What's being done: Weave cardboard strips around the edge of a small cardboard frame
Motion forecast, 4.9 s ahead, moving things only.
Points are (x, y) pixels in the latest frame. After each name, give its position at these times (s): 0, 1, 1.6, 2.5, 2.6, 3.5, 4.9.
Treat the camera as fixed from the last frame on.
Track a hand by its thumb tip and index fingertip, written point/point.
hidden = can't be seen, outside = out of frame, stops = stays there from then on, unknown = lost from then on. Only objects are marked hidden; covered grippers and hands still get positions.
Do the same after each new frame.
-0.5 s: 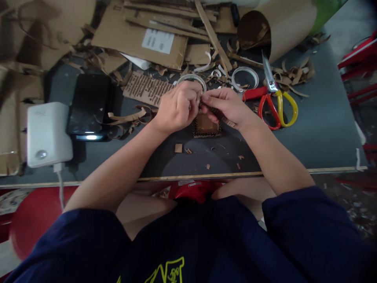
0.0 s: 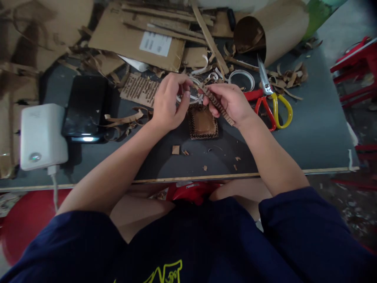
narrow corrugated cardboard strip: (216, 104) (203, 101) (201, 98) (201, 97) (203, 100) stops
left hand: (193, 97)/(193, 89) (187, 83)/(186, 95) (195, 91)/(189, 95) (193, 88)/(188, 97) (188, 85)/(184, 93) (197, 104)/(197, 102) (201, 104)/(203, 93)
right hand: (205, 82)/(203, 95) (198, 94)/(195, 96) (197, 92)/(196, 96) (198, 96)/(198, 101) (199, 99)/(198, 102) (205, 100)/(201, 100) (208, 91)/(195, 96)

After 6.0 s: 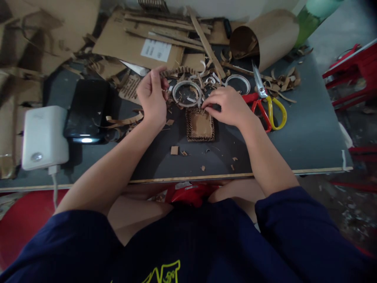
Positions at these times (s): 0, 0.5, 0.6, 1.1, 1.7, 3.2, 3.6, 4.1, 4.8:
narrow corrugated cardboard strip: (181, 72) (192, 76) (190, 76) (196, 100) (196, 105) (197, 104) (198, 105) (198, 103) (197, 96)
left hand: (152, 73)/(165, 69) (169, 81)/(176, 81) (167, 76)/(171, 79) (191, 85)/(188, 105) (197, 94)/(193, 112) (199, 96)/(192, 114) (200, 98)/(193, 114) (200, 97)/(193, 112) (192, 90)/(191, 105)
right hand: (205, 108)/(201, 110) (219, 85)/(212, 74) (209, 92)/(200, 86) (200, 98)/(197, 96) (201, 103)/(193, 101) (201, 102)/(195, 102) (200, 102)/(191, 101) (203, 102)/(194, 100) (201, 101)/(197, 87)

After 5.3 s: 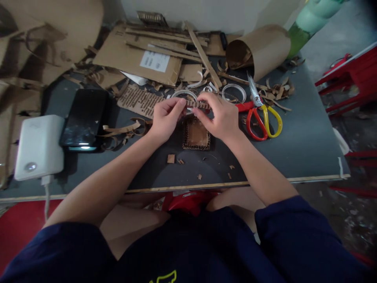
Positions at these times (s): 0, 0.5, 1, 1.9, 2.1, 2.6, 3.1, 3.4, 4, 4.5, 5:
narrow corrugated cardboard strip: (197, 104) (200, 108) (201, 107) (198, 109) (198, 109) (196, 107) (197, 109) (199, 107) (204, 100) (208, 105) (199, 116)
left hand: (187, 98)/(185, 113) (192, 106)/(183, 112) (195, 104)/(194, 110) (199, 107)/(191, 118) (198, 106)/(190, 118) (197, 106)/(190, 117) (195, 107)/(185, 119) (194, 106)/(189, 115) (192, 101)/(187, 111) (188, 104)/(188, 112) (195, 122)/(192, 122)
right hand: (194, 107)/(197, 102) (194, 110)/(197, 108) (194, 110)/(196, 107) (200, 110)/(190, 98) (199, 109)/(189, 100) (199, 108)/(192, 100) (199, 109)/(191, 102) (199, 108)/(194, 101) (204, 101)/(207, 87) (228, 87)/(216, 80) (203, 105)/(200, 107)

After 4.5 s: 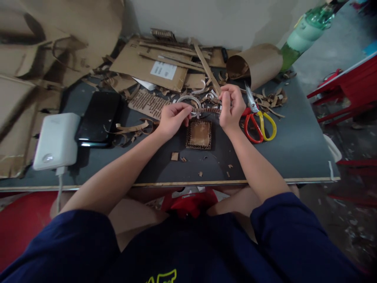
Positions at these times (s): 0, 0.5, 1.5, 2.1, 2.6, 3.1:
narrow corrugated cardboard strip: (209, 110) (200, 119) (198, 116) (205, 108) (202, 111) (202, 110)
flat cardboard sheet with white label: (150, 65) (150, 65) (150, 65) (150, 65) (149, 51) hidden
left hand: (191, 108)/(190, 116) (197, 124)/(194, 124) (192, 117)/(194, 119) (160, 96)/(156, 79) (140, 63)/(147, 49) unknown
right hand: (226, 95)/(216, 88) (204, 109)/(201, 111) (187, 126)/(198, 120) (199, 108)/(202, 109) (196, 112)/(196, 110) (197, 110)/(197, 108)

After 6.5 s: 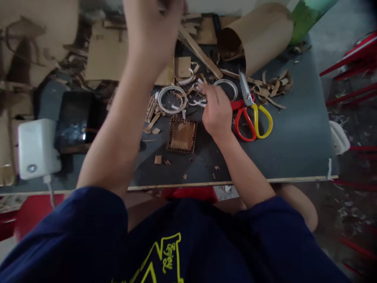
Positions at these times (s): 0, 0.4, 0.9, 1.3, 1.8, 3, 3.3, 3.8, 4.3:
narrow corrugated cardboard strip: hidden (214, 120) (196, 105) (198, 107) (190, 104) (180, 113) (178, 114) stops
left hand: (194, 84)/(196, 79) (175, 126)/(178, 110) (163, 114)/(165, 100) (180, 124)/(182, 117) (177, 114)/(176, 123) (175, 126)/(176, 112) (178, 131)/(175, 114) (179, 131)/(176, 114) (179, 134)/(176, 120)
right hand: (208, 98)/(195, 87) (202, 103)/(215, 106) (193, 105)/(194, 105) (193, 106)/(191, 105) (192, 105)/(191, 103) (183, 116)/(181, 115) (181, 117)/(178, 118) (180, 117)/(175, 119) (180, 118)/(179, 120)

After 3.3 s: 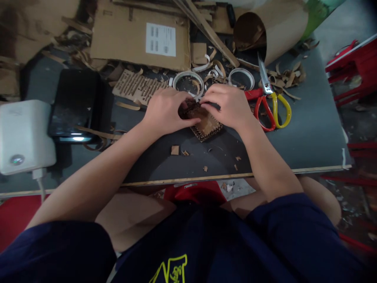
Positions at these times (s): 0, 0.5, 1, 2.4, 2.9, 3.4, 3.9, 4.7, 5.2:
narrow corrugated cardboard strip: (198, 101) (196, 102) (197, 105) (196, 102) (194, 103) (194, 102) (195, 102) (207, 104) (209, 101)
small square cardboard frame with woven edge: (204, 122) (204, 123) (204, 123) (202, 115) (204, 116) (204, 116) (204, 115) (207, 116) (209, 115)
left hand: (197, 120)/(193, 102) (198, 119)/(194, 102) (199, 123)/(193, 110) (192, 118)/(193, 110) (192, 119)/(191, 103) (192, 120)/(190, 104) (192, 120)/(191, 103) (197, 117)/(196, 105) (196, 116)/(202, 99)
right hand: (203, 104)/(196, 107) (200, 104)/(193, 108) (200, 106)/(196, 109) (199, 107)/(198, 97) (198, 105)/(196, 105) (197, 104)/(198, 105) (201, 104)/(197, 107) (220, 108)/(217, 110) (219, 99)/(214, 101)

